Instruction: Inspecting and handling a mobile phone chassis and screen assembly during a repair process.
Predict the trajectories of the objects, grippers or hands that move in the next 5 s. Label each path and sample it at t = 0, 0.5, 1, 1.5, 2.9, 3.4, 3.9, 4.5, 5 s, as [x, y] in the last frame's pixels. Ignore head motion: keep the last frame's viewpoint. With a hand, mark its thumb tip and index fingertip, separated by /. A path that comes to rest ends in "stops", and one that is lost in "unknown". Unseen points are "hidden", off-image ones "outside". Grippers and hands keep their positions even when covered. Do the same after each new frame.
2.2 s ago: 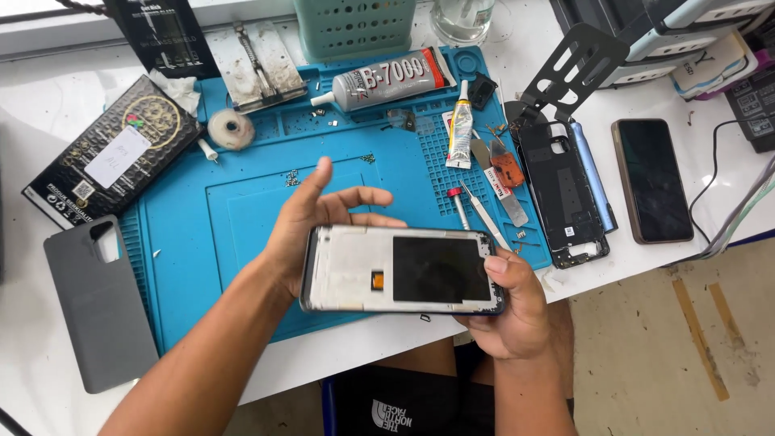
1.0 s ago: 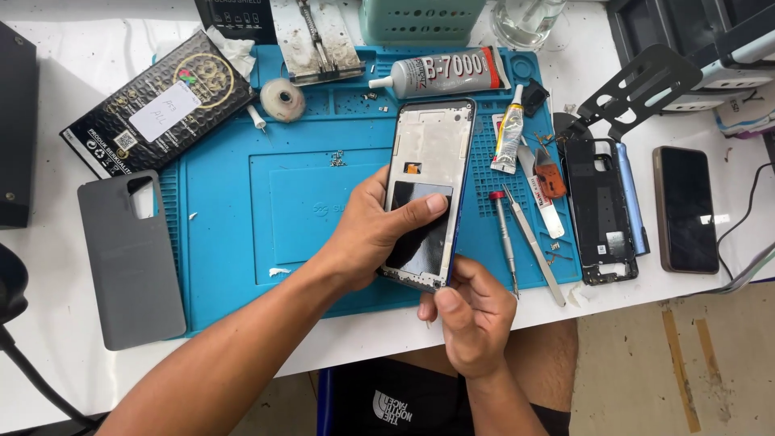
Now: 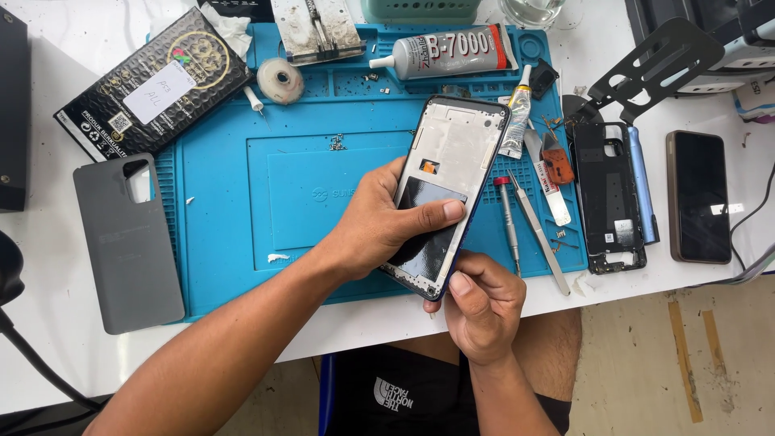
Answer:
phone chassis with silver plate: [444, 196] [446, 197] [450, 197] [445, 193] [444, 192] [445, 199] [443, 200] [435, 191] [425, 184]
orange-handled pry blade: [556, 161] [556, 161] [556, 161] [556, 161] [557, 159] [555, 157] [565, 155] [480, 260] [459, 260]
left hand: [458, 209]/[443, 184] [459, 210]/[446, 185] [460, 213]/[448, 185] [455, 207]/[440, 178] [471, 207]/[445, 189] [464, 213]/[450, 173] [464, 211]/[450, 173] [453, 203]/[439, 176] [443, 190]/[431, 172]
right hand: [457, 277]/[435, 276] [457, 278]/[437, 280] [456, 279]/[438, 282] [449, 271]/[438, 282] [547, 172]/[567, 155] [556, 170]/[558, 160] [584, 167]/[577, 170] [490, 265]/[483, 257] [460, 277]/[464, 265]

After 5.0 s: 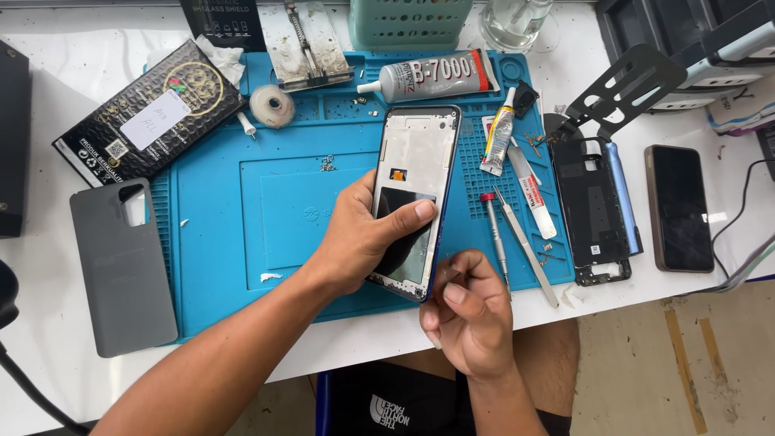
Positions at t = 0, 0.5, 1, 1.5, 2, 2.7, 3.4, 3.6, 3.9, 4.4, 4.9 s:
phone chassis with silver plate: [413, 201] [412, 197] [412, 197] [412, 199] [411, 194] [408, 190] [405, 186] [397, 179] [400, 181] stops
orange-handled pry blade: [449, 274] [448, 272] [463, 284] [460, 288] [462, 285] [467, 284] [464, 282] [460, 278] [462, 277] stops
left hand: [429, 207]/[419, 189] [429, 208]/[414, 185] [431, 209]/[419, 181] [431, 210]/[421, 186] [432, 211]/[418, 179] [431, 209]/[413, 176] [431, 205]/[407, 175] [423, 198]/[398, 170] [419, 197]/[402, 167] stops
right hand: [450, 290]/[453, 278] [455, 279]/[458, 263] [445, 288]/[450, 273] [459, 291]/[449, 274] [453, 289]/[442, 264] [445, 282]/[436, 263] [442, 279]/[436, 257] [438, 275]/[440, 247] [442, 271]/[439, 244] [443, 278]/[434, 255] [441, 279]/[432, 257]

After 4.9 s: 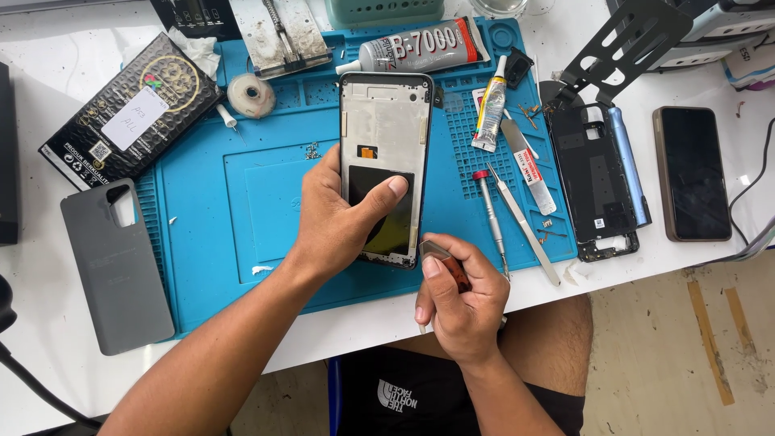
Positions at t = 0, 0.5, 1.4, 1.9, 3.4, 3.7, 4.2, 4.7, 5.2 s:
phone chassis with silver plate: [384, 170] [387, 171] [377, 162] [368, 161] [385, 172] [396, 174] [388, 175] [400, 177] [405, 180]
orange-handled pry blade: [449, 264] [447, 267] [424, 250] [518, 234] [508, 178] stops
left hand: [401, 182]/[388, 150] [406, 187]/[392, 152] [390, 179]/[382, 158] [383, 172]/[379, 144] [399, 182]/[395, 177] [399, 184]/[397, 177] [402, 181]/[398, 176] [404, 185]/[401, 179] [407, 189]/[401, 183]
right hand: [429, 263]/[421, 242] [425, 264]/[418, 246] [411, 246]/[418, 223] [499, 227]/[505, 209] [434, 238]/[428, 217] [443, 239]/[436, 226] [436, 242]/[430, 223] [435, 243]/[433, 234] [440, 250]/[436, 242]

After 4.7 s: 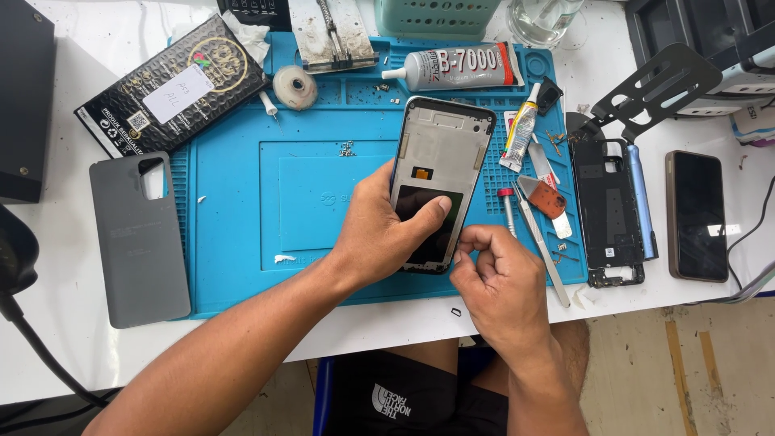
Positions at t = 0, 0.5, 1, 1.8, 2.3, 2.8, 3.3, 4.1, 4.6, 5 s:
phone chassis with silver plate: [437, 184] [440, 188] [441, 189] [431, 186] [432, 186] [434, 187] [427, 186] [427, 195] [432, 202] [431, 203]
left hand: [445, 192]/[440, 186] [446, 196]/[440, 190] [448, 197]/[439, 190] [440, 196]/[437, 170] [439, 200]/[436, 181] [443, 198]/[433, 194] [436, 196]/[430, 176] [435, 201]/[434, 186] [442, 209]/[436, 197] [441, 208]/[432, 197]
right hand: [460, 253]/[459, 243] [462, 260]/[460, 252] [465, 261]/[461, 253] [462, 258]/[452, 270] [455, 259]/[462, 277] [461, 256]/[463, 267] [457, 256]/[460, 223] [453, 262]/[455, 239] [458, 267]/[456, 259] [450, 271]/[452, 256]

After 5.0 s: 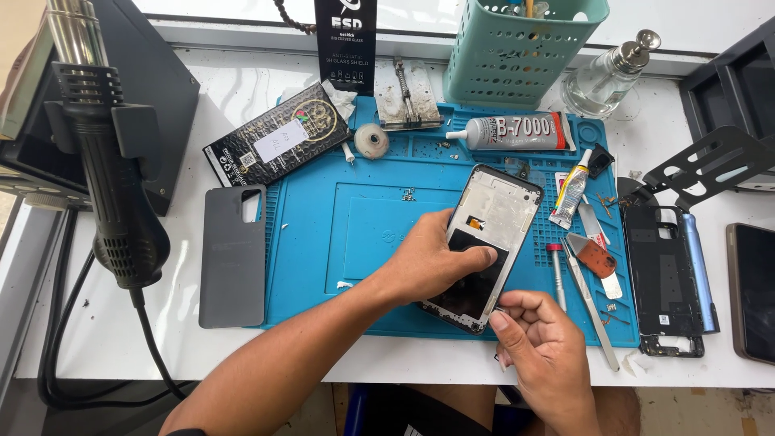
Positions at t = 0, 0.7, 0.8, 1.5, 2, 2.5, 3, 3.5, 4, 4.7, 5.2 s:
phone chassis with silver plate: [482, 248] [483, 252] [483, 253] [481, 254] [482, 252] [481, 252] [455, 214] [426, 180] [432, 183] [440, 192] [449, 201]
small SIM card tray: hidden hidden hidden [498, 322] [500, 324] [503, 325] [534, 304] [496, 185] hidden hidden hidden
left hand: [492, 254]/[484, 243] [492, 257]/[484, 245] [493, 257]/[484, 247] [494, 261]/[488, 251] [492, 258]/[484, 248] [493, 258]/[484, 249] [473, 226]/[471, 211] [439, 175]/[435, 182] [445, 174]/[439, 181] [457, 187]/[444, 193] [466, 202]/[455, 200]
right hand: [496, 315]/[497, 301] [497, 317]/[493, 313] [501, 318]/[494, 313] [510, 326]/[500, 313] [511, 328]/[496, 314] [518, 331]/[499, 314] [551, 311]/[532, 293] [508, 178]/[500, 176] [475, 165]/[464, 166] [476, 173]/[468, 169] [481, 174]/[474, 180]

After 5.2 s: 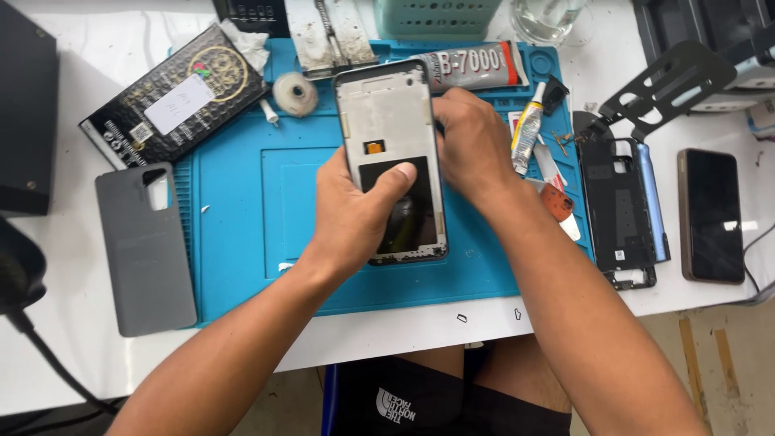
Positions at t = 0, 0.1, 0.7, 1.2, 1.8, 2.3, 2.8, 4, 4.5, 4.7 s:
phone chassis with silver plate: [391, 161] [396, 165] [410, 174] [427, 187] [432, 193] [433, 195] [432, 190] [438, 192] [440, 195] [443, 203]
left hand: [410, 161]/[399, 159] [412, 163]/[400, 158] [415, 175]/[414, 151] [432, 188]/[426, 175] [439, 190]/[442, 179] [441, 187]/[435, 190] [439, 184]/[433, 185] [443, 194]/[443, 191] [445, 197]/[441, 192] [447, 205]/[444, 195]
right hand: [430, 125]/[422, 132] [428, 123]/[428, 126] [490, 183]/[494, 180] [472, 244]/[467, 227] [459, 273]/[451, 259] [454, 274]/[450, 268] [453, 269]/[448, 269] [458, 267]/[455, 247] [463, 263]/[459, 252] [468, 259]/[464, 247]

